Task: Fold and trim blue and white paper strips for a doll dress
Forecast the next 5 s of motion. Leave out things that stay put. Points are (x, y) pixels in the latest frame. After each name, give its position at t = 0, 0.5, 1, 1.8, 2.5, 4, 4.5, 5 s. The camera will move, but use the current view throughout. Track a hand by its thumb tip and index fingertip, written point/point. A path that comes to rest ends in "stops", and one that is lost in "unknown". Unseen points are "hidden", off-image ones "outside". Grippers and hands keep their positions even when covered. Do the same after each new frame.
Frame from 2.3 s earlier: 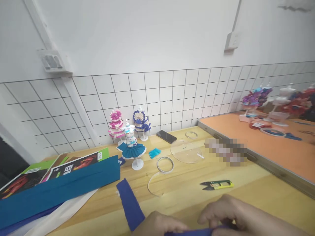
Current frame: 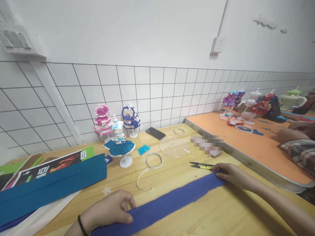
roll of white tape: (154, 160) (154, 160) (154, 160) (153, 160) (173, 163) (190, 221) (191, 234) (175, 186)
left hand: (131, 223)/(135, 210) (129, 219)/(134, 208) (130, 221)/(133, 209) (131, 184)/(130, 175) (154, 214)/(153, 215) (152, 209)/(147, 217) (147, 230)/(144, 234) (133, 201)/(130, 209)
right hand: (216, 174)/(213, 173) (217, 170)/(212, 168) (211, 165)/(208, 163) (156, 168)/(155, 173) (174, 180)/(169, 180) (182, 220)/(181, 220) unknown

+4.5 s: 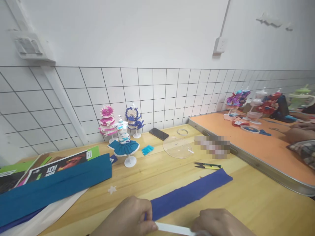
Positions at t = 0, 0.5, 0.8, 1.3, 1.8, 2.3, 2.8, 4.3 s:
dark blue paper strip: (180, 197) (180, 197) (180, 197) (180, 197) (180, 197) (180, 197) (173, 196) (165, 200)
roll of white tape: (198, 233) (180, 185) (169, 180) (166, 174) (163, 169) (161, 166) stops
left hand: (153, 228)/(150, 232) (139, 199)/(136, 207) (123, 192)/(117, 202) outside (93, 211)/(98, 214) (100, 215)/(97, 219) (110, 220)/(108, 223) outside/(142, 224)

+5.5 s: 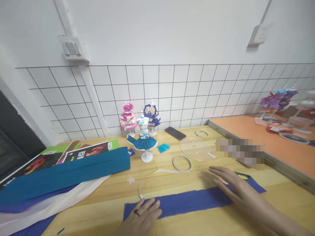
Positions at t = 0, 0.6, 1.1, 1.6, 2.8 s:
roll of white tape: (182, 163) (181, 163) (181, 173) (182, 186) (181, 186)
left hand: (154, 228)/(163, 212) (133, 197)/(136, 190) (136, 209)/(133, 183) (137, 217)/(136, 185) (129, 210)/(136, 207)
right hand: (215, 183)/(208, 172) (179, 168)/(183, 174) (183, 189)/(180, 194) (179, 203)/(180, 210) (177, 202)/(176, 208)

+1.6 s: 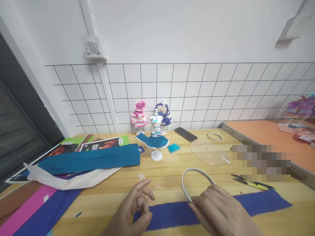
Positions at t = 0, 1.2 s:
left hand: (151, 211)/(149, 181) (142, 204)/(149, 202)
right hand: (196, 204)/(196, 212) (192, 203)/(190, 209)

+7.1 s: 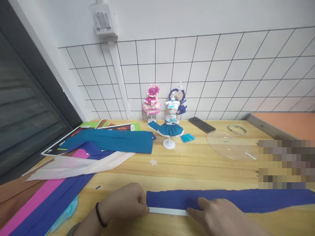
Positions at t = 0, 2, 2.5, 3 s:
roll of white tape: (192, 214) (215, 226) (225, 205) (222, 209)
left hand: (143, 209)/(136, 213) (170, 206)/(171, 209) (171, 204)/(169, 207) (174, 205)/(170, 206)

